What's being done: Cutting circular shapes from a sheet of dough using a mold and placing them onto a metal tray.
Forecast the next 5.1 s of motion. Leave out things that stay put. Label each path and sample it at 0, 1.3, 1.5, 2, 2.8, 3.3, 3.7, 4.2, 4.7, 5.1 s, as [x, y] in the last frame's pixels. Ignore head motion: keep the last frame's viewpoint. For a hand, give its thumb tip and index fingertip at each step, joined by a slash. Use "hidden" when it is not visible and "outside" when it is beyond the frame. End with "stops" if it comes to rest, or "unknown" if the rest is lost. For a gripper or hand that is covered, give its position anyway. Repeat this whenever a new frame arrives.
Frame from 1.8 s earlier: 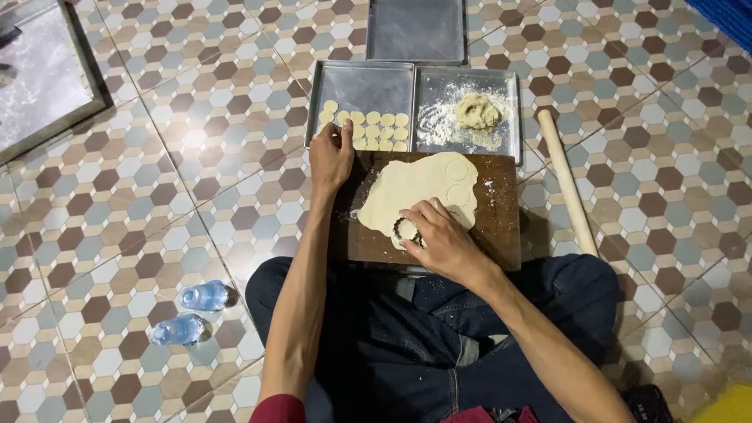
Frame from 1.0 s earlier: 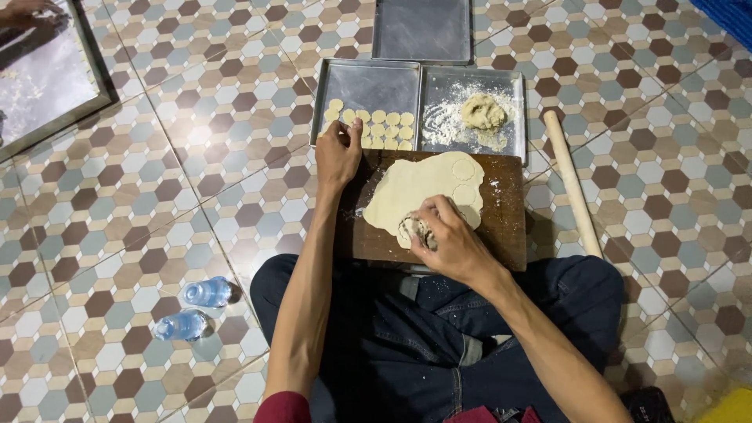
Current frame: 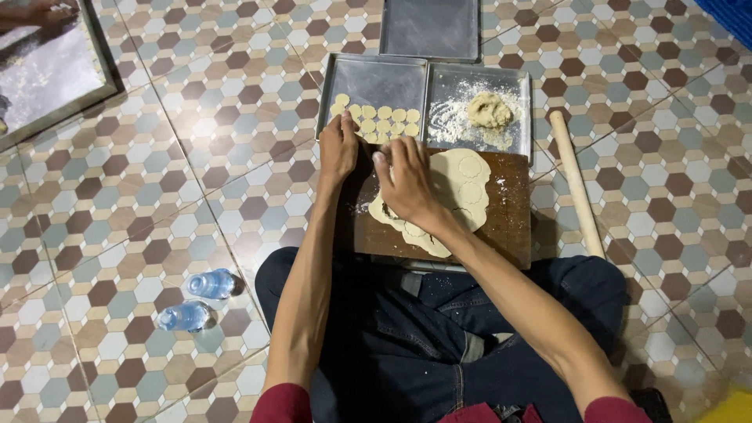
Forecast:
round fluted metal cutter: [391, 209] [392, 209] [393, 208] [397, 209] [411, 184] [406, 186] hidden hidden hidden [406, 184]
left hand: [345, 112]/[358, 130] [337, 111]/[359, 134] [338, 112]/[356, 133] [346, 116]/[361, 133] [345, 114]/[360, 132] [344, 114]/[360, 134] [312, 111]/[356, 128] [312, 107]/[353, 126] [321, 111]/[357, 134] [324, 109]/[359, 134]
right hand: [378, 154]/[382, 154] [383, 143]/[376, 122] [383, 173]/[382, 168] [397, 217]/[396, 197] [414, 194]/[412, 169] [403, 163]/[406, 152] [353, 161]/[360, 118] [349, 161]/[359, 114] [352, 160]/[363, 119] [399, 161]/[401, 145]

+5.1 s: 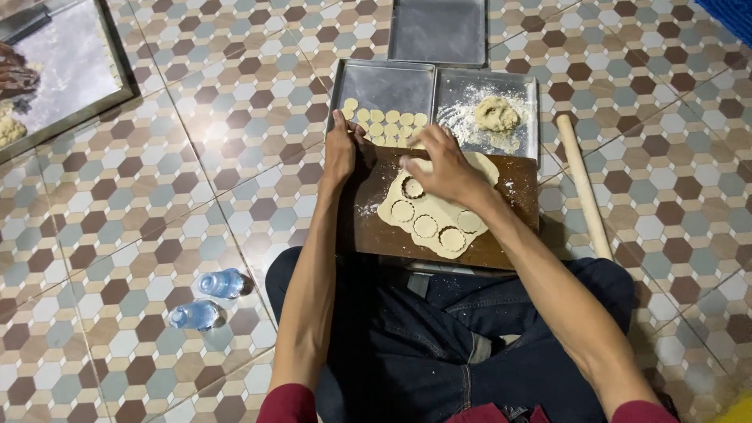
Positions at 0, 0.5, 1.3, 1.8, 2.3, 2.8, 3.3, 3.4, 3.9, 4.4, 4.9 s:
round fluted metal cutter: [412, 187] [414, 186] [446, 168] [435, 172] [459, 181] [437, 205] hidden hidden hidden hidden [435, 206]
right hand: [406, 164]/[409, 148] [415, 196]/[416, 184] [443, 168]/[438, 153] [441, 183]/[434, 157] [461, 194]/[457, 165] [443, 215]/[436, 190] [381, 163]/[394, 140] [374, 172]/[388, 137] [376, 170]/[392, 127] [387, 159]/[405, 118] [430, 211]/[432, 201]

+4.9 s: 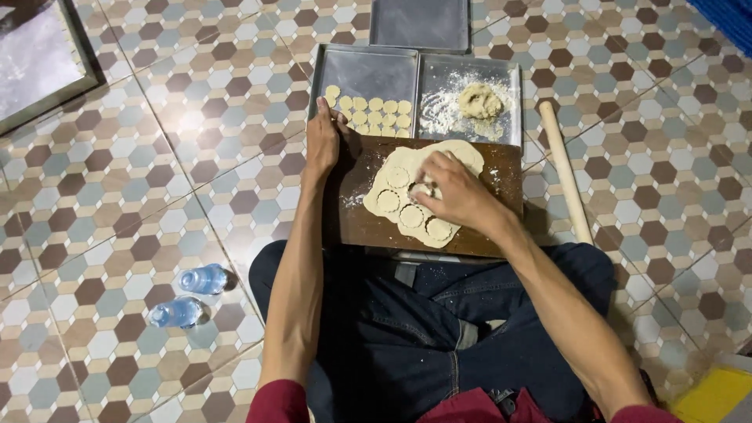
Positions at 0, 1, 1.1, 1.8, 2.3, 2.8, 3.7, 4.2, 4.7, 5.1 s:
round fluted metal cutter: [424, 190] [460, 169] [456, 177] [448, 181] [448, 181] [448, 181] [447, 181] hidden hidden hidden
right hand: [419, 195]/[421, 185] [462, 182]/[463, 153] [462, 189]/[459, 159] [457, 194]/[449, 165] [458, 193]/[449, 162] [457, 192]/[447, 162] [456, 193]/[447, 163] [414, 133]/[417, 121] [399, 141]/[423, 105] [389, 153]/[409, 107]

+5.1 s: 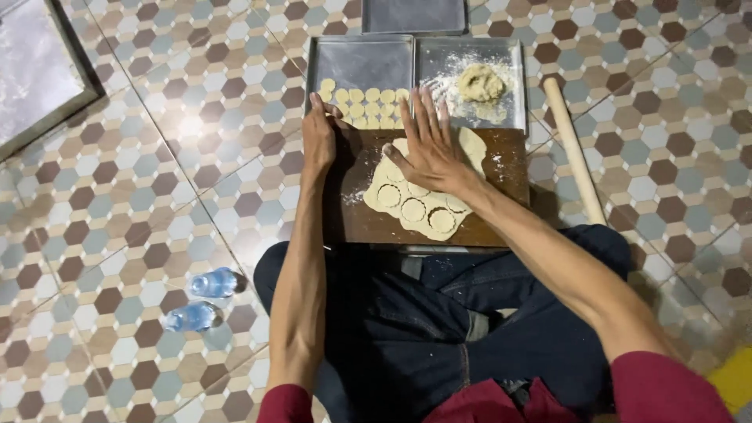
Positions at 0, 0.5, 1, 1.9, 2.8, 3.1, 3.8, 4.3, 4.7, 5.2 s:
round fluted metal cutter: hidden [442, 171] [443, 170] [440, 143] [436, 148] [436, 148] [436, 148] [436, 148] [437, 145] [443, 134]
right hand: [383, 146]/[401, 97] [440, 152]/[444, 136] [437, 178]/[445, 173] [441, 155]/[444, 128] [403, 98]/[421, 102] [387, 124]/[392, 104] [390, 117]/[399, 79] [426, 114]/[433, 109] [434, 155]/[440, 148] [437, 142]/[442, 128]

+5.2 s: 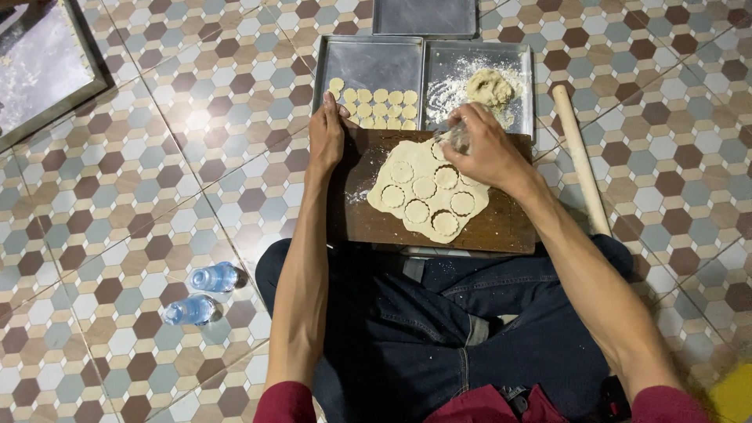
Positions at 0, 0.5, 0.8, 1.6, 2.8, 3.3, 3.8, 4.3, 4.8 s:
round fluted metal cutter: [451, 135] [424, 155] [422, 156] [421, 156] [421, 156] [421, 156] [420, 151] [428, 148] [432, 162]
left hand: [325, 96]/[348, 117] [324, 98]/[350, 120] [323, 99]/[348, 119] [322, 98]/[350, 119] [311, 99]/[343, 119] [324, 99]/[349, 120] [321, 94]/[348, 116] [345, 95]/[351, 108] [425, 148]/[436, 150]
right hand: [445, 142]/[450, 129] [431, 166]/[421, 130] [431, 170]/[420, 132] [418, 107]/[420, 110] [371, 114]/[390, 83] [408, 83]/[403, 71] [418, 161]/[419, 138] [430, 156]/[426, 140] [439, 174]/[437, 168]

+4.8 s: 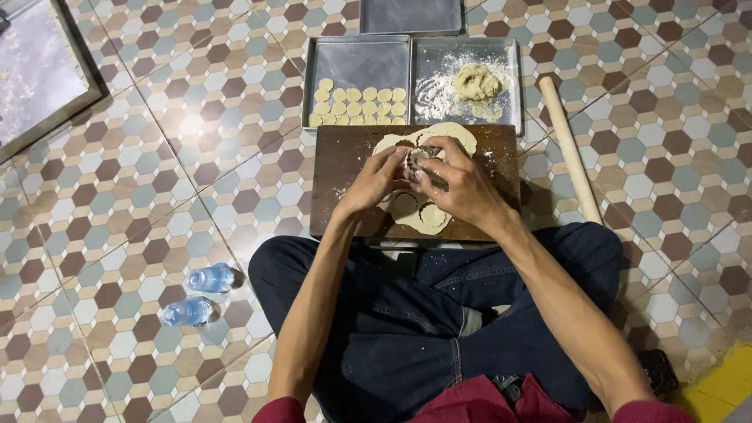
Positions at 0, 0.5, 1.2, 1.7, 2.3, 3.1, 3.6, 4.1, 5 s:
round fluted metal cutter: [415, 162] [552, 150] [537, 170] [528, 183] stops
scalloped dough circle: [415, 160] [359, 151] hidden hidden [348, 167] stops
scalloped dough circle: [433, 175] [433, 175] [433, 175] [433, 175] [429, 174] [383, 154] [366, 146] [367, 148] hidden
scalloped dough circle: [432, 215] [432, 215] [432, 215] [432, 215] [432, 215] [432, 215] [432, 219] [433, 221] [450, 207]
left hand: [406, 148]/[419, 150] [361, 150]/[360, 148] [384, 173]/[388, 159] [384, 179]/[387, 162] [407, 178]/[409, 169] [394, 154]/[391, 152] [374, 145]/[370, 139] [371, 144]/[368, 141] [334, 82]/[327, 77]
right hand: [422, 174]/[421, 168] [546, 153]/[557, 141] [539, 147]/[545, 140] [438, 183]/[443, 166] [438, 170]/[437, 172] [430, 229]/[441, 207] [433, 229]/[436, 214] [431, 231]/[432, 212] [453, 209]/[449, 200]

